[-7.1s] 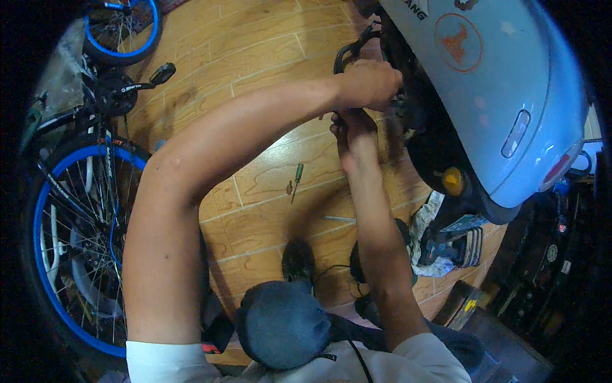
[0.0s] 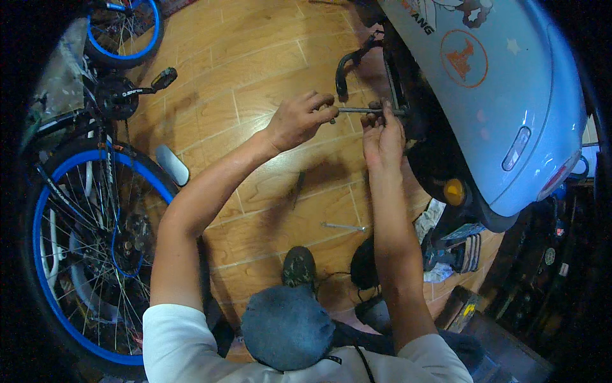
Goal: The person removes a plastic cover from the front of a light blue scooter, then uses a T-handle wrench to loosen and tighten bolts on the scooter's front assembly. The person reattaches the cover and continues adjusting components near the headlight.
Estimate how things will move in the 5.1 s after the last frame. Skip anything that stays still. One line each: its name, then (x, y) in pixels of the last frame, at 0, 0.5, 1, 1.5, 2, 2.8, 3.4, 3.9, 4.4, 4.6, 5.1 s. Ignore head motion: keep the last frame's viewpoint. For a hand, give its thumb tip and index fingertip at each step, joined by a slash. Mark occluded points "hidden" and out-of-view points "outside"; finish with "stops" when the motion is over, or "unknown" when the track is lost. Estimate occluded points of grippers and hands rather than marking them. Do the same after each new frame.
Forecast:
metal T-handle socket wrench: (356, 110) (359, 109) (360, 113) (358, 110) (357, 109) (361, 113) (360, 114) (364, 118) stops
left hand: (325, 115)/(325, 104) (330, 113)/(337, 104) (330, 116)/(331, 102) (317, 98)/(324, 111) (319, 108)/(319, 95) (328, 98)/(334, 104) (335, 119)/(332, 111) (361, 124)/(342, 122) (348, 134)/(336, 130) (344, 131)/(340, 126) (353, 137)/(359, 122)

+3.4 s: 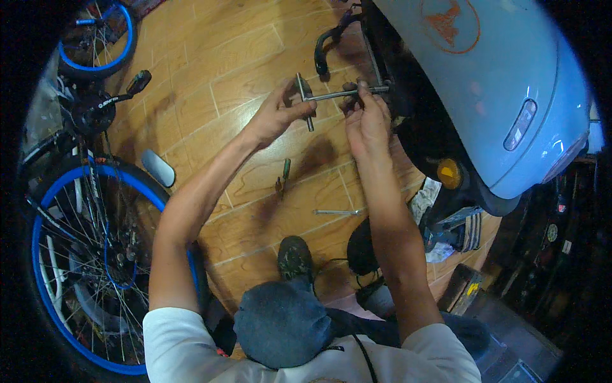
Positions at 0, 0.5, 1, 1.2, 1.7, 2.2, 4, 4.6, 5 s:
metal T-handle socket wrench: (340, 94) (344, 97) (348, 96) (348, 97) (349, 96) (349, 100) (355, 89) (318, 54) (331, 33)
left hand: (313, 101)/(310, 94) (340, 105)/(320, 104) (329, 116)/(316, 113) (325, 113)/(320, 108) (335, 119)/(339, 103) (342, 99)/(346, 104) (338, 90)/(337, 85) (312, 50)/(313, 57) (321, 26)/(321, 34)
right hand: (366, 84)/(362, 83) (373, 89)/(369, 87) (405, 115)/(412, 118) (404, 107)/(412, 110) (405, 102)/(411, 108) (405, 104)/(410, 111) (301, 69)/(308, 65) (340, 128)/(352, 114) (355, 186)/(360, 178)

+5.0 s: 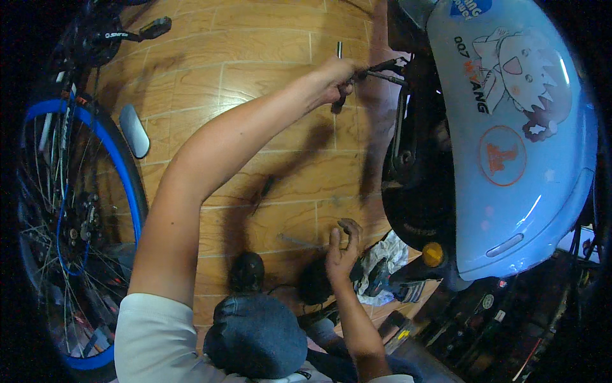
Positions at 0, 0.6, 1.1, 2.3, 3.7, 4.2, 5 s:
metal T-handle socket wrench: (371, 75) (370, 73) (376, 72) (375, 78) (369, 72) (379, 76) (316, 158)
left hand: (366, 64)/(362, 71) (358, 62)/(359, 65) (376, 54)/(359, 58) (340, 87)/(362, 75) (357, 57)/(350, 68) (361, 61)/(359, 57) (350, 58)/(354, 62)
right hand: (335, 228)/(341, 222) (329, 222)/(331, 217) (384, 98)/(383, 92) (340, 73)/(357, 64) (368, 70)/(383, 65) (336, 42)/(341, 40) (342, 40)/(346, 48)

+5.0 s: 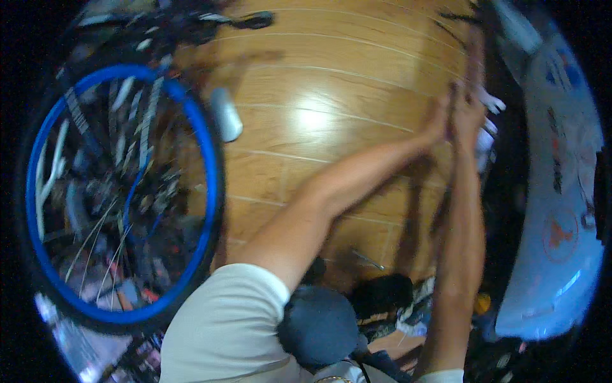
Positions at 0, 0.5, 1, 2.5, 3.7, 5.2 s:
metal T-handle socket wrench: (404, 187) (360, 223) (355, 250) (357, 256) stops
silver oblong plastic cover: (225, 115) (225, 115) (262, 113) (489, 170) (488, 175) (494, 181)
left hand: (451, 97)/(453, 100) (257, 111)/(233, 100) (273, 125)/(256, 112) (487, 161)/(485, 157) (501, 116)/(497, 127) (491, 137)/(499, 154)
right hand: (447, 78)/(448, 86) (336, 228)/(338, 226) (332, 267)/(336, 263) (444, 236)/(461, 235) (482, 199)/(501, 210) (485, 204)/(507, 218)

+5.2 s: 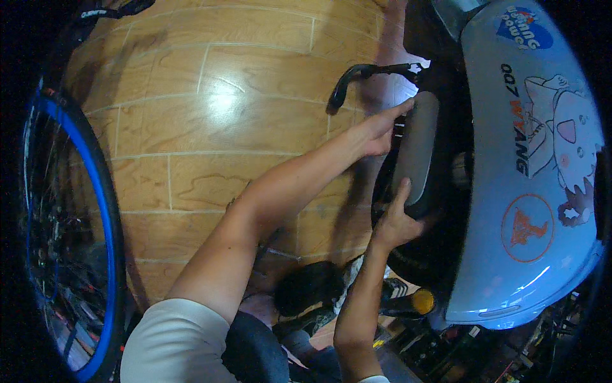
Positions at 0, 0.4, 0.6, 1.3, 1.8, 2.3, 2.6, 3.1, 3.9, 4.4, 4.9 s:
silver oblong plastic cover: (416, 148) (416, 149) (417, 149) (412, 145) (411, 140) (416, 144) (420, 148) (409, 163) (409, 163) (409, 163) hidden
crumpled white and dark rag: (356, 278) (356, 278) (356, 278) (356, 278) (356, 278) (356, 278) (356, 278) (356, 278) (360, 278) (354, 282) (355, 298)
left hand: (409, 98)/(421, 116) (414, 108)/(419, 116) (406, 126)/(407, 117) (400, 148)/(405, 147) (395, 173)/(403, 184) (395, 121)/(403, 134) (413, 104)/(423, 117) (367, 123)/(362, 133) (322, 250)/(328, 209) (307, 278)/(285, 238) (368, 313)/(353, 282)
right hand: (406, 177)/(437, 189) (405, 177)/(433, 185) (394, 181)/(425, 187) (392, 180)/(436, 178) (397, 188)/(435, 186) (401, 188)/(443, 190) (403, 193)/(443, 197) (330, 249)/(383, 228) (379, 271)/(377, 269) (374, 275)/(369, 279) (363, 294)/(367, 300)

